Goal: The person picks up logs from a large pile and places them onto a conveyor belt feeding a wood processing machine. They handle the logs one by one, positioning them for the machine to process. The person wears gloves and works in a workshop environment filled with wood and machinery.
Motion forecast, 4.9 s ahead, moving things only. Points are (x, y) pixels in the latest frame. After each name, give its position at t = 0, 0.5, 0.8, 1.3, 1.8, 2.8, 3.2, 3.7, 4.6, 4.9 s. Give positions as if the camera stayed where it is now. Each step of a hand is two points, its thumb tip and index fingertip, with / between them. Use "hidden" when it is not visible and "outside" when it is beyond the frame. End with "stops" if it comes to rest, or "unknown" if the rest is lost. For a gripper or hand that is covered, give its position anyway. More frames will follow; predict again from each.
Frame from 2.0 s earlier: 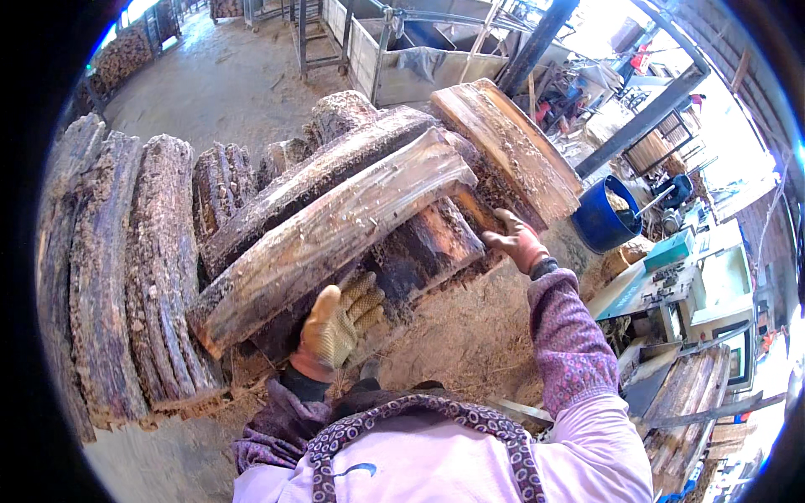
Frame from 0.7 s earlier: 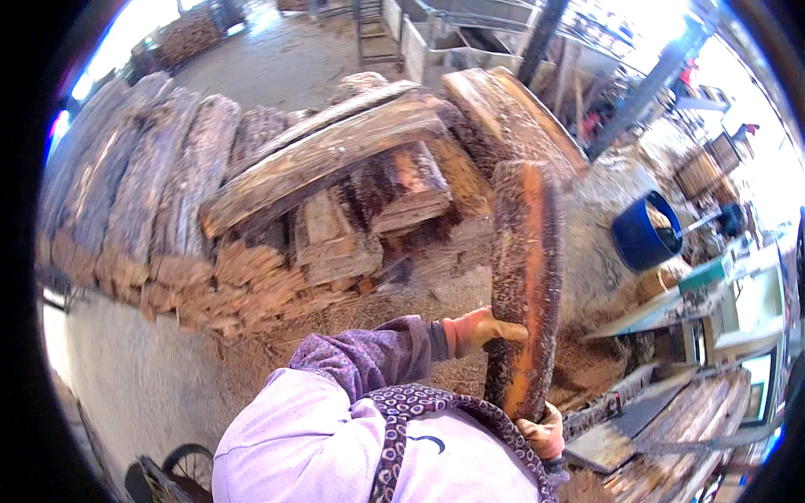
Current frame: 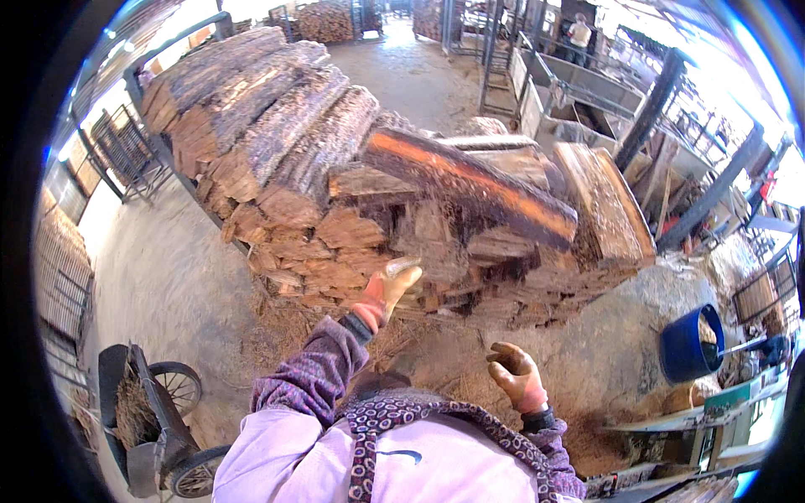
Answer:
dark bark slab with orange stripe: (472, 186) (472, 186) (472, 186) (472, 186) (472, 186) (472, 186) (472, 186) (472, 186) (441, 209) (430, 217)
wide bark-edged slab with pale stripe: (425, 230) (417, 225) (425, 247) (416, 230) (441, 260) (429, 157) (411, 150) (416, 144) (430, 174) (451, 182)
tan wood-grain slab: (421, 180) (421, 180) (421, 180) (421, 180) (421, 180) (421, 180) (421, 180) (421, 180) (382, 205) (405, 179)
bark slab with broad orange face: (478, 143) (478, 143) (478, 143) (478, 143) (478, 143) (478, 143) (478, 143) (478, 143) (497, 193) hidden
left hand: (418, 272)/(419, 264) (415, 266)/(416, 231) (414, 277)/(425, 255) (418, 272)/(426, 243) (419, 356)/(428, 316) (387, 265)/(406, 265) (376, 263)/(394, 260) (461, 203)/(475, 196) (436, 226)/(450, 218) (426, 255)/(441, 262)
right hand: (492, 364)/(494, 345) (427, 242)/(437, 223) (428, 237)/(438, 236) (436, 221)/(447, 218) (459, 289)/(461, 288) (456, 263)/(470, 228) (447, 187)/(477, 159) (468, 185)/(480, 158) (451, 165)/(457, 178) (493, 204)/(486, 215)

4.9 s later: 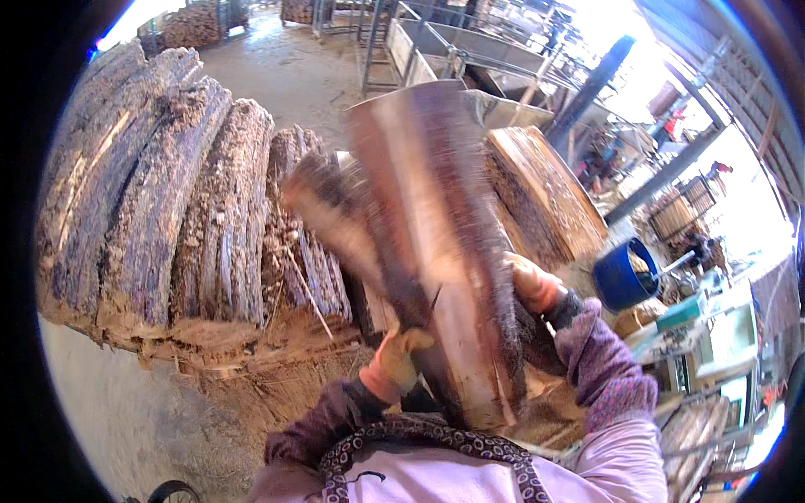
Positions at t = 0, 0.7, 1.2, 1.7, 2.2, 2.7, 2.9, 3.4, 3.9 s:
dark bark slab with orange stripe: (400, 283) (586, 502) outside hidden outside outside (624, 482) (629, 487) outside
wide bark-edged slab with pale stripe: (443, 251) outside outside hidden outside outside (618, 493) (629, 497) outside
tan wood-grain slab: (352, 239) (620, 461) hidden hidden hidden hidden hidden hidden hidden
knotty forked wood slab: hidden hidden outside outside outside outside (617, 498) (603, 460) (613, 482)
left hand: (415, 336)/(433, 336) (554, 499)/outside outside unknown
right hand: (489, 260)/(471, 266) outside outside outside outside outside outside/(614, 489) outside/(624, 496) outside

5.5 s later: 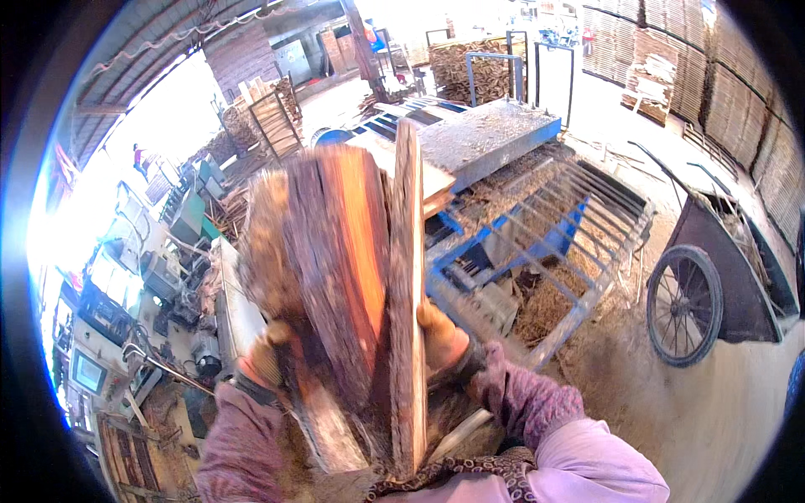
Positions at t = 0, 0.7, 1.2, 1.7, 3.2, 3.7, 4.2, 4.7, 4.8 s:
dark bark slab with orange stripe: (358, 270) (431, 201) (448, 215) stops
wide bark-edged slab with pale stripe: (406, 296) (442, 170) (451, 183) (451, 183) (451, 183) (482, 216) (564, 311) (534, 305) (522, 298)
bark slab with broad orange face: (321, 283) (408, 233) stops
knotty forked wood slab: (279, 270) (364, 243) (371, 240) stops
left hand: (283, 323)/(296, 326) (359, 252)/(335, 247) (447, 432)/(438, 401) (433, 441)/(422, 426) (422, 446)/(407, 438) (428, 431)/(414, 421) (609, 383)/(582, 356) (560, 372)/(544, 341) (550, 361)/(534, 331)
right hand: (416, 305)/(386, 291) (410, 230)/(423, 200) (579, 284)/(574, 275) (507, 432)/(503, 427) (500, 208)/(496, 203) (513, 232)/(508, 237) (593, 355)/(576, 342) (556, 303)/(540, 292) (525, 274)/(508, 274)

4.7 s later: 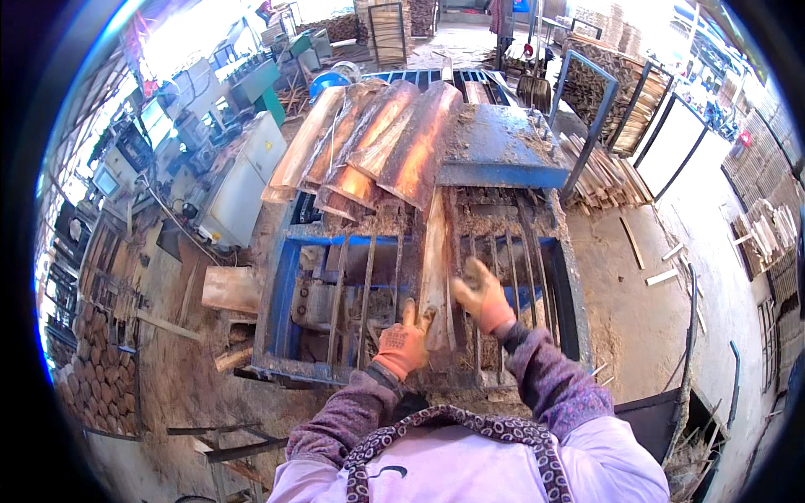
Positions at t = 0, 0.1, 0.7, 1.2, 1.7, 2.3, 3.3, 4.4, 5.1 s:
dark bark slab with orange stripe: (421, 145) (421, 145) (462, 238) (443, 283) (444, 250) (426, 199) hidden hidden hidden
wide bark-edged slab with pale stripe: (435, 264) (432, 251) (427, 204) hidden hidden hidden hidden hidden hidden
tan wood-grain slab: (384, 136) (384, 136) (384, 136) (384, 136) (413, 136) (444, 262) (428, 214) hidden hidden
bark slab with broad orange face: (371, 141) (371, 141) (371, 141) (371, 141) (371, 141) (371, 141) (371, 141) (441, 290) (439, 236)
left hand: (425, 347)/(432, 307) (428, 330)/(434, 292) (448, 360)/(433, 310) (440, 376)/(425, 327) (442, 312)/(433, 266) (437, 373)/(443, 339) (391, 229)/(391, 204) (443, 396)/(443, 351) (424, 302)/(433, 269)
right hand: (453, 279)/(463, 261) (443, 229)/(443, 223) (473, 317)/(474, 300) (449, 345)/(454, 331) (427, 161)/(429, 167) (451, 330)/(448, 313) (408, 210)/(402, 217) (453, 341)/(446, 342) (444, 297)/(450, 271)

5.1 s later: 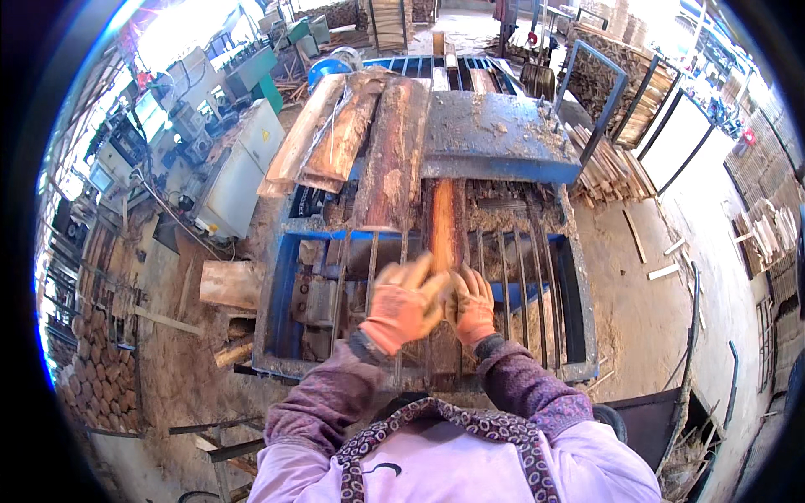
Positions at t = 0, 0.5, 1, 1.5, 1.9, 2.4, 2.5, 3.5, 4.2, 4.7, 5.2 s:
narrow reddish bark slab: (390, 157) (431, 205) (450, 276) (444, 230) (439, 202) hidden hidden hidden hidden hidden hidden
bark slab with tapered pale face: (416, 138) (416, 138) (416, 138) (416, 138) (390, 121) (441, 274) (443, 299) (431, 204) hidden hidden hidden
knotty forked wood slab: (343, 128) (343, 128) (343, 128) (343, 128) (343, 128) (343, 128) (343, 128) (353, 118) (441, 262) (512, 298) (551, 308)
left hand: (429, 305)/(438, 270) (435, 303)/(450, 281) (439, 373)/(453, 342) (435, 316)/(445, 286) (404, 190)/(409, 155) (430, 383)/(409, 336) (430, 400)/(414, 349) (354, 179)/(342, 138) (434, 400)/(433, 351) (469, 390)/(466, 357) (507, 368)/(510, 375)
right hand: (449, 298)/(455, 270) (459, 274)/(451, 256) (463, 330)/(461, 318) (452, 289)/(459, 266) (440, 286)/(454, 260) (449, 335)/(452, 325) (448, 348)/(454, 337) (438, 297)/(456, 268) (441, 322)/(439, 314) (501, 359)/(499, 339) (547, 347)/(517, 328)

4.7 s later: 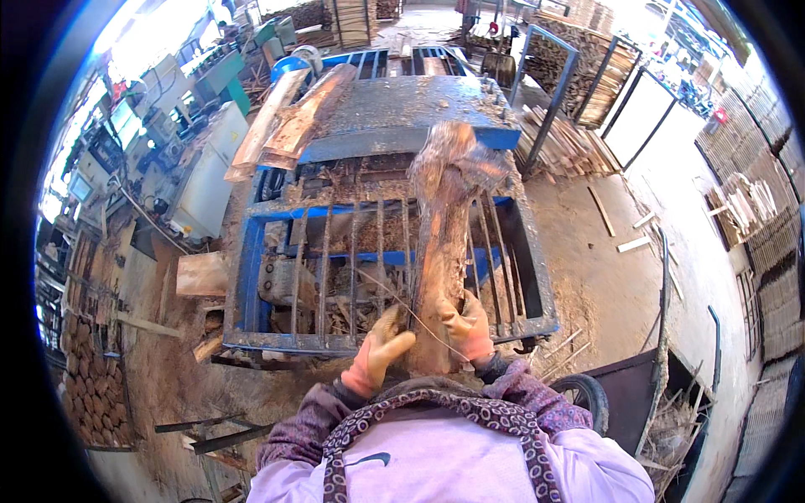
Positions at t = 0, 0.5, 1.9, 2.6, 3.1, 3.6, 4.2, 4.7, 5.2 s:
knotty forked wood slab: (443, 239) (485, 248) (528, 223) (506, 298) (527, 283) (507, 277) (415, 284) (394, 244) (392, 205)
left hand: (414, 336)/(413, 307) (452, 315)/(459, 326) (463, 285)/(455, 277) (481, 350)/(482, 337) (490, 369)/(495, 346) (486, 344)/(489, 332) (411, 293)/(417, 281) (396, 334)/(384, 290) (381, 287)/(378, 269)
right hand: (442, 304)/(442, 287) (487, 288)/(459, 276) (587, 231)/(567, 211) (498, 252)/(555, 194) (586, 269)/(612, 232) (514, 344)/(515, 319) (436, 329)/(432, 312) (406, 278)/(405, 271) (394, 262)/(401, 236)

